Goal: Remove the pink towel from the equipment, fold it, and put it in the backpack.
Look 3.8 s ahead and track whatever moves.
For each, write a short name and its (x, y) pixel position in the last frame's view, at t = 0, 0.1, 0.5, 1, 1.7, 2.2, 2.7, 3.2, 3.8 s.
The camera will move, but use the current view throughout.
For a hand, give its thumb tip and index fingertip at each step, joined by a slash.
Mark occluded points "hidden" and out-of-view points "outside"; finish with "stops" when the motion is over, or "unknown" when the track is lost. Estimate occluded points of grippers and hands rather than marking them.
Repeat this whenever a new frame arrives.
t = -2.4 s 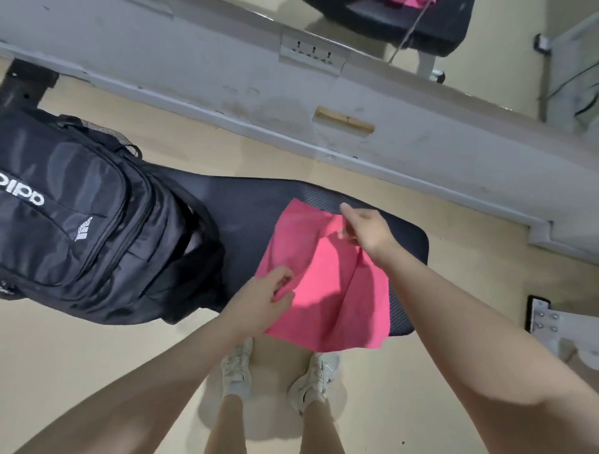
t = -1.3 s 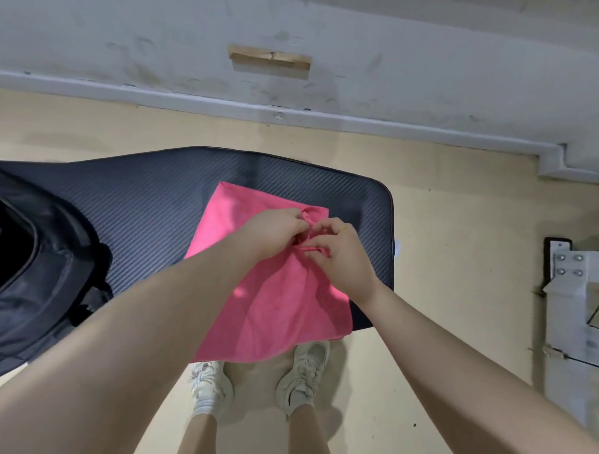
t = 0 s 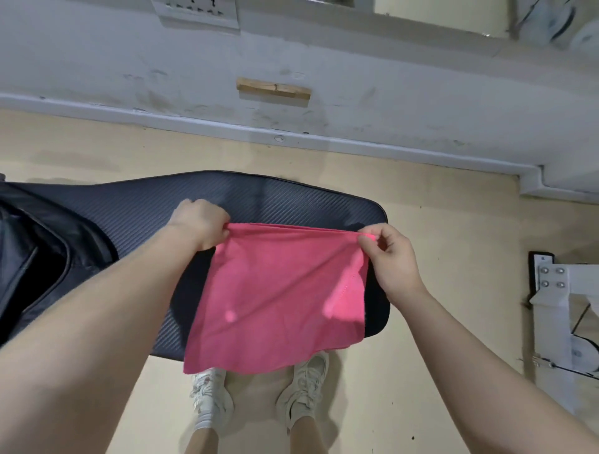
pink towel: (281, 295) (281, 298) (257, 362) (265, 349) (274, 262) (276, 266) (271, 270) (270, 275) (274, 277)
left hand: (231, 225)/(221, 231) (226, 242)/(212, 244) (148, 379)/(104, 354) (186, 309)/(169, 321) (207, 231)/(204, 218) (218, 285)/(215, 294) (217, 313)/(219, 312) (207, 326)/(192, 324) (206, 343)/(200, 339)
right hand: (359, 237)/(357, 238) (361, 241)/(360, 244) (386, 322)/(385, 328) (365, 293)/(359, 301) (357, 227)/(352, 218) (336, 316)/(338, 316) (330, 318)/(334, 326) (342, 331)/(351, 331) (275, 364)/(283, 308)

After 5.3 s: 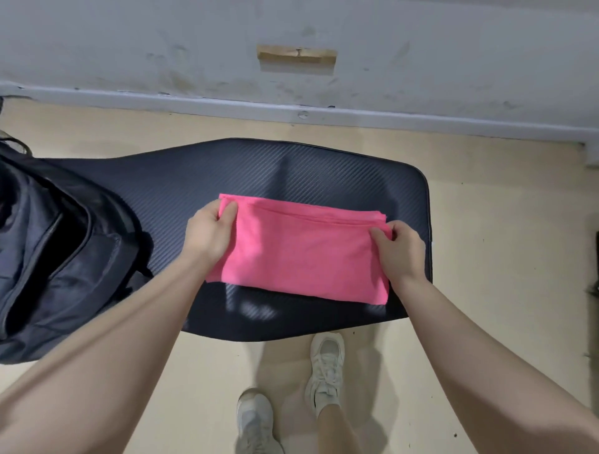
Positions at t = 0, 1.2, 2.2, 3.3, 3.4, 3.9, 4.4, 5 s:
pink towel: (301, 251) (297, 244) (271, 242) (291, 241) (301, 243) (309, 248) (311, 243) (218, 298)
left hand: (230, 202)/(228, 226) (291, 266)/(258, 205) (238, 246)/(224, 204) (289, 257)/(286, 223) (306, 264)/(301, 228) (310, 278)/(302, 223) (321, 278)/(312, 221) (200, 306)/(229, 275)
right hand: (376, 226)/(379, 240) (353, 251)/(375, 219) (303, 250)/(307, 210) (320, 238)/(308, 237) (331, 233)/(312, 240) (314, 238)/(333, 233) (331, 268)/(344, 260) (223, 286)/(218, 246)

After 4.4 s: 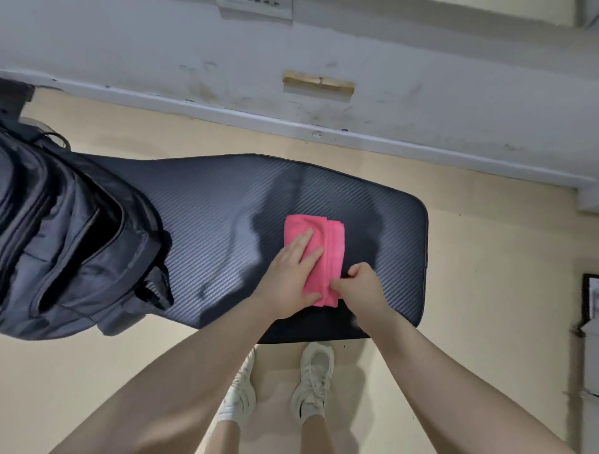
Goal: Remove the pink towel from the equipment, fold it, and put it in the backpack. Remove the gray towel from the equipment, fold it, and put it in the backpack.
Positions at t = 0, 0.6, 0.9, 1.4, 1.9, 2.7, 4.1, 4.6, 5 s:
pink towel: (318, 257) (236, 299) (150, 299) (99, 281) (48, 243) outside hidden hidden hidden
black Adidas backpack: (66, 234) (66, 234) (66, 234) (64, 223) (50, 217) (37, 226) hidden hidden hidden
left hand: (324, 291)/(320, 237) (220, 304)/(247, 279) (142, 288)/(130, 269) (50, 298)/(32, 248) outside outside unknown
right hand: (333, 283)/(346, 277) (242, 289)/(240, 253) (144, 306)/(158, 269) (89, 247)/(98, 233) (39, 230)/(70, 234) outside unknown

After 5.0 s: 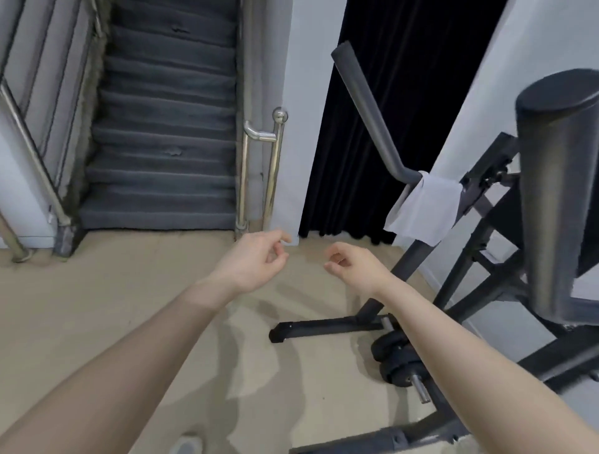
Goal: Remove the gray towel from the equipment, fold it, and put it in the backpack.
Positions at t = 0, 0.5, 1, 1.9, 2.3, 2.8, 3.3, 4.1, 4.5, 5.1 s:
gray towel: (426, 208) (426, 208) (425, 200) (412, 219) (336, 288) (324, 367) outside hidden hidden hidden
left hand: (285, 249)/(292, 240) (309, 181)/(316, 183) (368, 174)/(373, 176) (385, 195)/(388, 200) (359, 227)/(362, 228) (361, 329)/(357, 331) outside outside unknown
right hand: (325, 260)/(324, 253) (348, 200)/(352, 203) (412, 181)/(429, 181) (409, 199)/(406, 199) (354, 239)/(348, 231) (362, 330)/(359, 337) outside unknown

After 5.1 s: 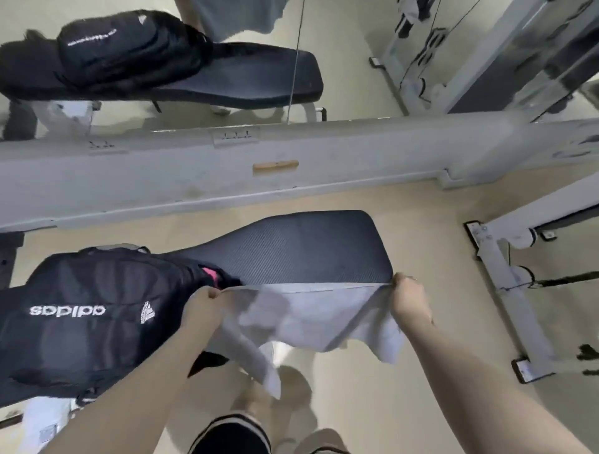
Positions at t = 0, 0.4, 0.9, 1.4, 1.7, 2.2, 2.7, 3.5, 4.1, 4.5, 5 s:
gray towel: (307, 316) (303, 284) (315, 257) (311, 239) (311, 239) (311, 239) (315, 239) (301, 248) (300, 260) (306, 257) (292, 262)
black Adidas backpack: (108, 318) (108, 318) (108, 318) (108, 318) (118, 319) (41, 346) (60, 344) stops
left hand: (221, 293)/(222, 299) (242, 238)/(243, 247) (250, 230)/(250, 232) (240, 275)/(233, 266) (225, 311)/(178, 278) (155, 333)/(102, 307) (236, 299)/(221, 283) (231, 279)/(228, 276) (190, 298)/(193, 296) (205, 265)/(200, 271) (227, 274)/(213, 261)
right hand: (405, 290)/(394, 288) (362, 233)/(358, 235) (321, 214)/(319, 210) (231, 253)/(222, 252) (187, 284)/(187, 271) (122, 301)/(115, 296) (247, 258)/(248, 234) (221, 266)/(217, 256) (241, 285)/(238, 269) (251, 270)/(250, 262) (273, 269)/(271, 252)

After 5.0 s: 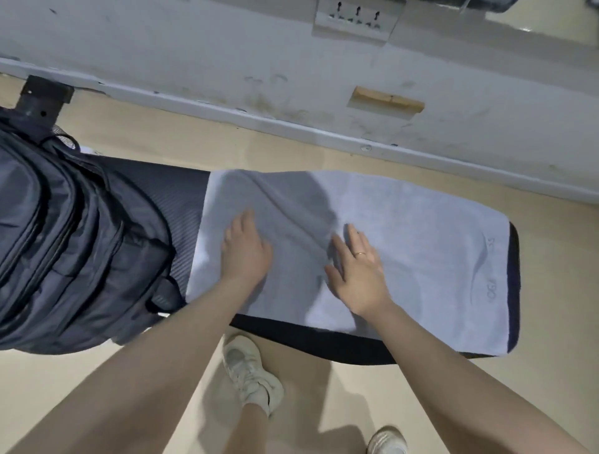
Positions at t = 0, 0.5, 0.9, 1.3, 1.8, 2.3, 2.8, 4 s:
gray towel: (356, 253) (329, 239) (344, 242) (357, 254) (344, 251) (335, 243) (385, 263) (323, 272)
left hand: (257, 236)/(244, 208) (438, 346)/(426, 338) (429, 335)/(427, 333) (433, 338)/(440, 325) (464, 339)/(451, 307) (450, 315)/(459, 283) (258, 283)/(254, 267) (209, 258)/(204, 261)
right hand: (327, 260)/(334, 230) (461, 313)/(460, 303) (475, 345)/(472, 319) (500, 349)/(501, 345) (518, 281)/(510, 270) (528, 273)/(522, 259) (320, 256)/(309, 249) (274, 174)/(264, 169)

